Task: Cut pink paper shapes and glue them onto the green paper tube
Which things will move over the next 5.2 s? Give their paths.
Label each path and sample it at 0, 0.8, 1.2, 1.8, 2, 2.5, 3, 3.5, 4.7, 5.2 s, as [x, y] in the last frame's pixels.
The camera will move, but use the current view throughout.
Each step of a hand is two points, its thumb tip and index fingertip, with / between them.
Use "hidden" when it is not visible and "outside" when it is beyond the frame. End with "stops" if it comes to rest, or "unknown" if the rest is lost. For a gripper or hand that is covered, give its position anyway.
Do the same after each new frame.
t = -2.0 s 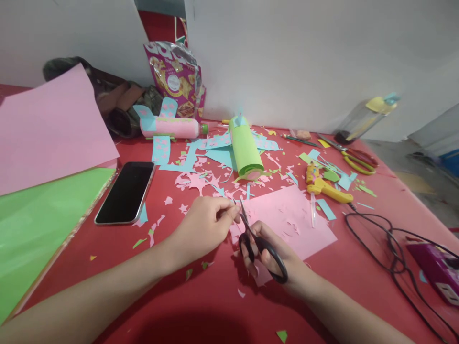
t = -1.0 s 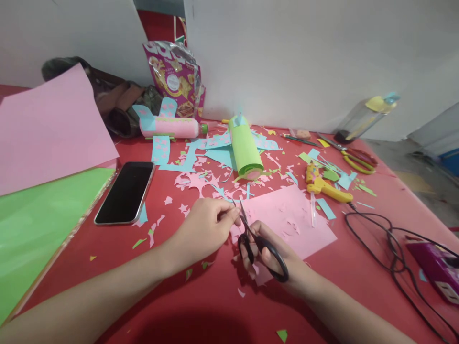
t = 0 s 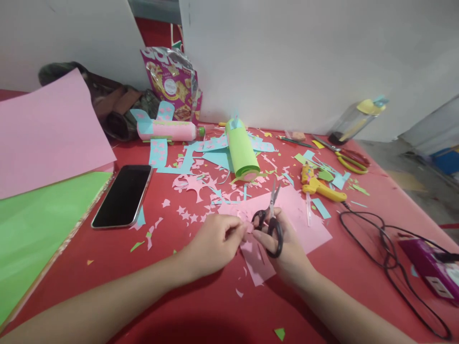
black-handled scissors: [270, 217] [266, 220] [267, 219] [254, 225] [251, 219] [252, 216] [251, 215] [250, 213] [246, 218] [245, 221]
small pink paper cutout: [248, 227] [250, 233] [251, 229] [234, 183] [236, 183] [237, 182] [237, 184] [236, 185] [240, 187] [240, 189]
left hand: [244, 225]/[241, 246] [245, 231]/[244, 248] [247, 227]/[240, 245] [231, 181]/[225, 199] [233, 180]/[226, 200] [236, 182]/[230, 202] [235, 186]/[229, 207] [233, 188]/[222, 209] [237, 191]/[226, 212] [236, 191]/[229, 214]
right hand: [252, 230]/[268, 222] [250, 234]/[268, 221] [250, 232]/[269, 219] [268, 245]/[256, 229] [272, 243]/[252, 227] [271, 240]/[250, 225] [269, 237]/[250, 224] [268, 222]/[255, 224] [252, 228]/[246, 228] [248, 230]/[244, 229]

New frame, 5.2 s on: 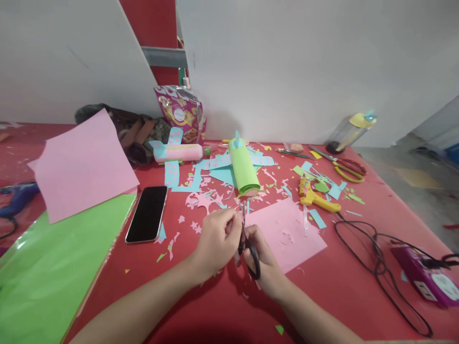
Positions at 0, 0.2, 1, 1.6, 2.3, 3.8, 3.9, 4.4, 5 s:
black-handled scissors: [245, 239] [245, 239] [261, 223] [261, 225] [268, 223] [244, 240] stops
small pink paper cutout: [240, 213] [240, 213] [245, 224] [245, 234] [243, 224] [237, 214] [237, 214] [236, 214] [233, 213]
left hand: [237, 215]/[233, 234] [237, 215]/[231, 234] [243, 225]/[235, 239] [242, 235]/[230, 248] [241, 223]/[237, 237] [232, 215]/[230, 228] [233, 215]/[230, 228] [233, 215]/[227, 228] [232, 214]/[222, 227]
right hand: [246, 248]/[245, 244] [246, 248]/[245, 244] [254, 232]/[261, 228] [244, 236]/[260, 227] [249, 233]/[266, 227] [255, 260]/[244, 245] [255, 260]/[244, 245] [254, 253]/[245, 246] [250, 251]/[246, 246]

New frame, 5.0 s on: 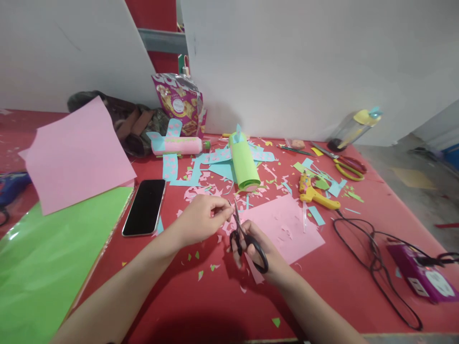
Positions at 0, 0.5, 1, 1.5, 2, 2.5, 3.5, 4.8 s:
left hand: [232, 209]/[222, 222] [233, 209]/[224, 222] [233, 212]/[222, 224] [236, 210]/[231, 225] [236, 211]/[228, 227] [237, 211]/[231, 227] [241, 213]/[232, 232] [235, 210]/[224, 223]
right hand: [251, 247]/[245, 242] [251, 247]/[245, 240] [249, 246]/[245, 241] [252, 243]/[247, 239] [252, 244]/[247, 240] [249, 243]/[246, 239] [248, 245]/[246, 239] [243, 238]/[252, 236]

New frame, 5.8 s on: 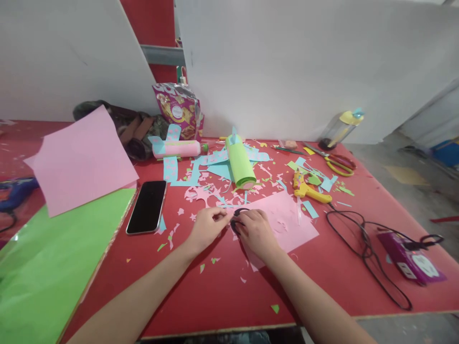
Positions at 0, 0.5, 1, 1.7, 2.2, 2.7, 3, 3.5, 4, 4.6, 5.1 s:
black-handled scissors: [237, 218] [231, 222] [231, 222] [231, 222] [231, 222] [231, 222] [236, 222] [239, 219] [241, 239] [238, 260] [238, 260]
small pink paper cutout: [229, 213] [234, 218] [235, 221] [237, 219] [238, 218] [239, 216] [252, 208] [255, 206] [254, 208] [234, 222] [232, 221]
left hand: [232, 213]/[229, 223] [233, 219]/[229, 230] [235, 222]/[233, 232] [194, 205]/[191, 216] [187, 208]/[182, 218] [226, 221]/[227, 217] [236, 235]/[237, 219] [240, 229]/[248, 230] [252, 257]/[253, 256] [235, 234]/[232, 226] [225, 220]/[227, 228]
right hand: [240, 222]/[234, 224] [240, 218]/[235, 219] [240, 221]/[239, 226] [242, 219]/[241, 224] [242, 219]/[240, 225] [243, 217]/[242, 222] [254, 208]/[253, 213] [257, 206]/[257, 212] [256, 206]/[256, 212] [239, 222]/[238, 227] [238, 222]/[236, 226]

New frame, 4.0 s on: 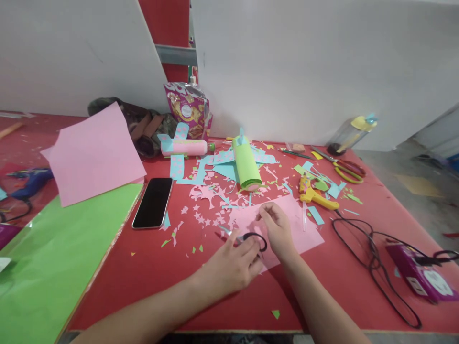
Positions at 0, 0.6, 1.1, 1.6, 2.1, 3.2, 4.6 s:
black-handled scissors: [244, 241] [240, 262] stops
small pink paper cutout: [259, 211] [237, 224] [236, 222] hidden hidden hidden [223, 180]
green paper tube with blue wings: [247, 164] [247, 164] [247, 164] [247, 164] [247, 164] [245, 163] [246, 188]
left hand: [254, 261]/[256, 259] [238, 236]/[236, 227] [229, 221]/[231, 229] [180, 184]/[181, 189] [192, 187]/[195, 186] [215, 220]/[216, 227] [224, 182]/[222, 181]
right hand: [261, 209]/[261, 215] [243, 224]/[242, 229] [242, 224]/[239, 228] [241, 226]/[238, 230] [249, 220]/[246, 223] [252, 184]/[246, 189] [319, 199]/[314, 187]

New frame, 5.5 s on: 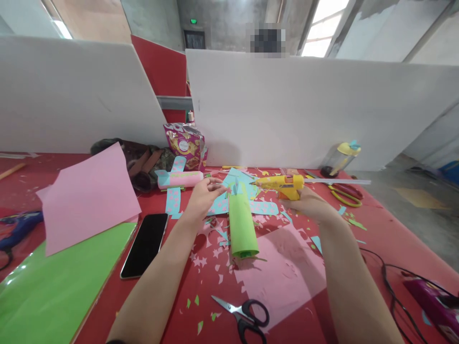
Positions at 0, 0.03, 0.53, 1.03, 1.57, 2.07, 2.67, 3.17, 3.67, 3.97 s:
small pink paper cutout: [229, 187] [229, 187] [231, 191] [230, 192] [231, 193] [235, 194] [238, 195] stops
yellow hot glue gun: [285, 185] [285, 185] [268, 191] [265, 192] [264, 193] [275, 190] stops
left hand: [230, 187]/[221, 184] [230, 187]/[221, 183] [230, 190]/[223, 185] [229, 191]/[224, 188] [230, 193]/[224, 189] [233, 192]/[226, 188] [238, 195]/[227, 190] [236, 194]/[229, 191] [226, 195]/[234, 194] [224, 201]/[238, 196]
right hand: [280, 202]/[283, 201] [278, 202]/[283, 202] [268, 204]/[277, 209] [265, 204]/[272, 209] [265, 204]/[269, 208] [277, 199]/[278, 201] stops

